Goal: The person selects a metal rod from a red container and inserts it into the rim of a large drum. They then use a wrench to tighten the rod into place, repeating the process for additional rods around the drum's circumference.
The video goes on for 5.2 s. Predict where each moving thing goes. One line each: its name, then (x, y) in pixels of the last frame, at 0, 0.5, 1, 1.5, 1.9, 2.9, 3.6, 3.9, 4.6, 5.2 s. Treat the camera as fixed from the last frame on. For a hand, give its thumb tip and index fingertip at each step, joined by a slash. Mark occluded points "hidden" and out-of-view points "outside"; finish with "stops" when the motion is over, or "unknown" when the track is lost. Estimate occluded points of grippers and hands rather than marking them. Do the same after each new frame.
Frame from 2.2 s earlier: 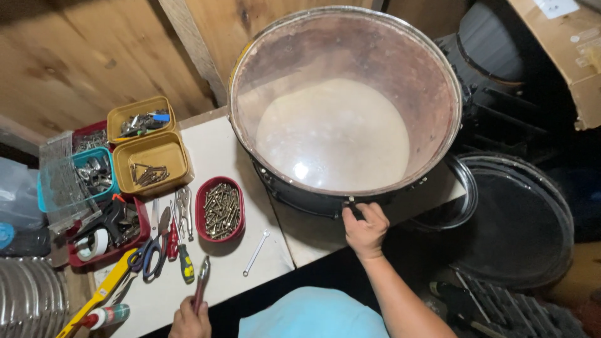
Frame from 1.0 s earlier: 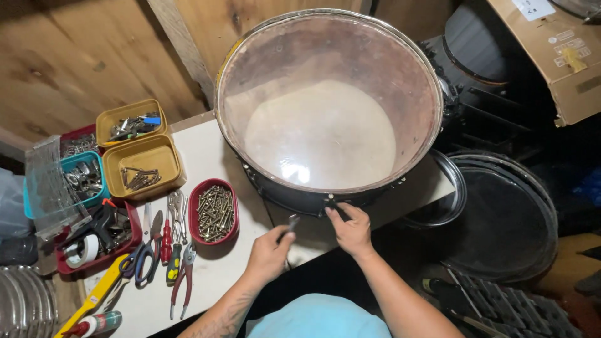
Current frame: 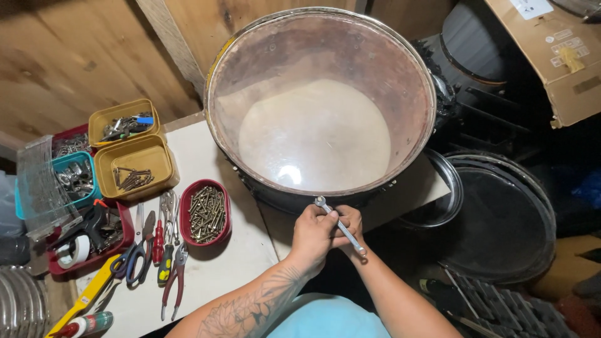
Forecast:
silver combination wrench: (342, 228) (349, 217) (332, 234) (301, 209) (323, 234) (297, 200) (335, 232) (307, 207) (333, 229) (312, 218)
left hand: (337, 211)/(333, 211) (339, 203)/(338, 207) (330, 213)/(328, 214) (309, 210)/(310, 208) (322, 212)/(319, 212) (302, 208)/(298, 206) (331, 207)/(330, 212) (310, 207)/(311, 206) (328, 206)/(326, 210) (320, 209)/(321, 210)
right hand: (331, 212)/(329, 215) (329, 215)/(329, 216) (328, 217)/(330, 215) (318, 206)/(322, 206) (323, 206)/(326, 207) (317, 207)/(322, 212) (327, 211)/(328, 212) (321, 207)/(324, 209) (325, 211)/(326, 214) (320, 205)/(325, 210)

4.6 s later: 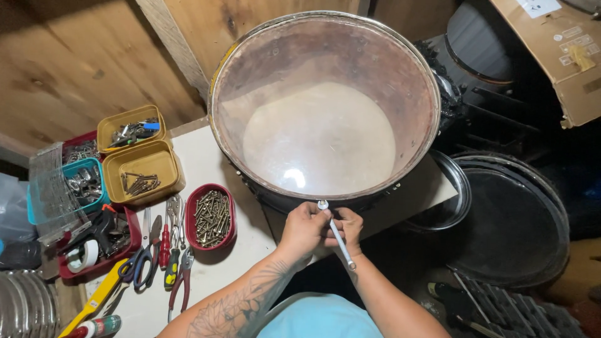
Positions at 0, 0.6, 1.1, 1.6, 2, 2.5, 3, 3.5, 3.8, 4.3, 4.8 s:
silver combination wrench: (337, 235) (316, 224) (304, 229) (321, 225) (306, 216) (288, 200) (242, 234) (233, 241) (255, 241) (325, 224) (328, 219)
metal tension rod: (323, 203) (320, 205) (315, 192) stops
left hand: (331, 212)/(329, 216) (323, 214)/(325, 216) (309, 209)/(308, 208) (327, 203)/(323, 204) (317, 195)/(316, 197) (289, 201)/(289, 202) (245, 234)/(244, 243) (234, 239)/(234, 247) (268, 225)/(268, 223) (325, 201)/(322, 201) (323, 194)/(321, 196)
right hand: (329, 216)/(330, 218) (323, 210)/(329, 215) (320, 199)/(320, 200) (319, 196)/(321, 195) (316, 194)/(319, 194) (310, 193)/(318, 197) (309, 195)/(319, 197) (313, 193)/(316, 202) (314, 192)/(319, 196) (312, 207)/(322, 202) (314, 210)/(319, 200)

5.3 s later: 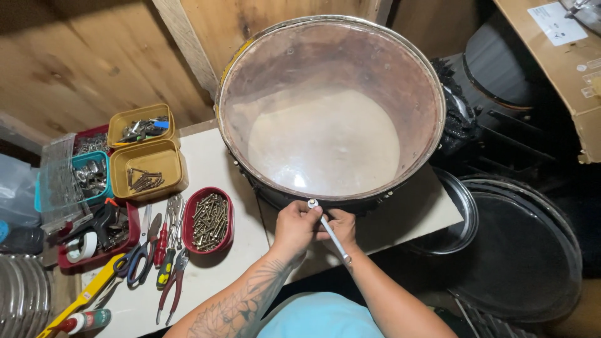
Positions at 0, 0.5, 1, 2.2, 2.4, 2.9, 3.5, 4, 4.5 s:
silver combination wrench: (330, 231) (304, 203) (276, 212) (287, 217) (287, 217) (313, 241) (320, 237) (300, 206) (321, 238)
left hand: (322, 208)/(320, 212) (305, 208)/(302, 210) (278, 220)/(278, 217) (290, 225)/(290, 222) (289, 224)/(290, 221) (322, 223)/(319, 220) (322, 214)/(320, 217) (299, 209)/(296, 213) (322, 215)/(320, 216)
right hand: (314, 231)/(323, 212) (318, 215)/(318, 207) (322, 218)/(326, 213) (320, 210)/(321, 199) (320, 209)/(321, 198) (320, 215)/(321, 196) (317, 215)/(321, 196) (323, 215)/(320, 197) (316, 215)/(321, 196)

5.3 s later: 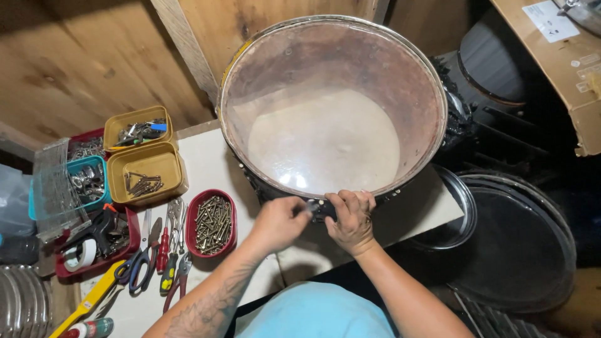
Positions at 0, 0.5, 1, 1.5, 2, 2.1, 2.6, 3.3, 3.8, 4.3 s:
silver combination wrench: (307, 209) (329, 238) (308, 211) (329, 239) (302, 204) (309, 210) (317, 236) (324, 240) (325, 237) (310, 237)
left hand: (309, 217)/(306, 215) (335, 215)/(331, 217) (311, 217)/(307, 216) (332, 215)/(330, 218) (301, 211)/(300, 211) (309, 215)/(309, 212) (325, 215)/(325, 218) (334, 219)/(332, 221) (333, 215)/(331, 216) (317, 217)/(317, 216)

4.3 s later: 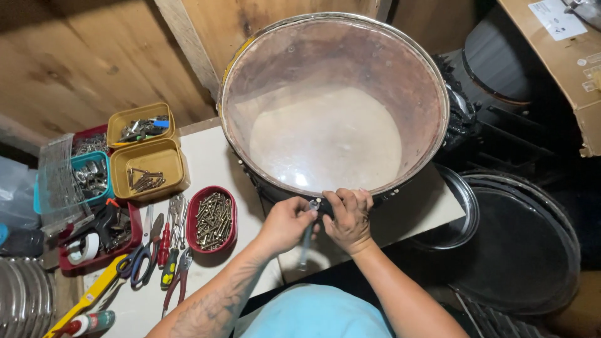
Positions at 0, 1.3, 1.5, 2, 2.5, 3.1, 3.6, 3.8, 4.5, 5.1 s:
silver combination wrench: (308, 235) (339, 232) (312, 234) (309, 237) (334, 233) (342, 230) (310, 206) (298, 202) (310, 205) (312, 218)
left hand: (316, 214)/(316, 213) (327, 205)/(329, 211) (320, 209)/(320, 210) (321, 217)/(319, 216) (327, 206)/(328, 211) (326, 205)/(331, 210) (311, 208)/(306, 210) (300, 206)/(295, 205) (312, 206)/(312, 205) (319, 220)/(318, 215)
right hand: (325, 214)/(324, 194) (320, 219)/(325, 194) (322, 214)/(324, 194) (325, 212)/(324, 194) (318, 228)/(325, 194) (320, 218)/(324, 194) (326, 212)/(324, 194) stops

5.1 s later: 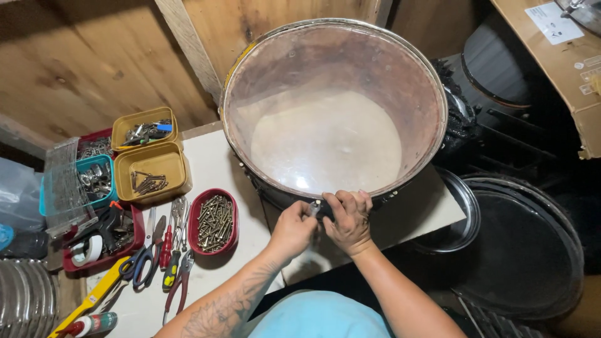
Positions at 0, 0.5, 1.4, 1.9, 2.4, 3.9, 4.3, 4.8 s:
silver combination wrench: (312, 219) (304, 212) (285, 231) (291, 205) (290, 201) (311, 218) (327, 239) (310, 207)
left hand: (319, 221)/(317, 216) (320, 211)/(313, 211) (302, 218)/(295, 204) (308, 199)/(306, 202) (309, 200)/(305, 202) (315, 224)/(312, 220) (330, 213)/(324, 215) (310, 209)/(310, 208)
right hand: (326, 215)/(324, 195) (328, 213)/(324, 196) (326, 215)/(325, 196) (328, 215)/(326, 199) (327, 214)/(325, 200) (324, 191)/(317, 204) (325, 193)/(321, 213) (322, 190)/(317, 203)

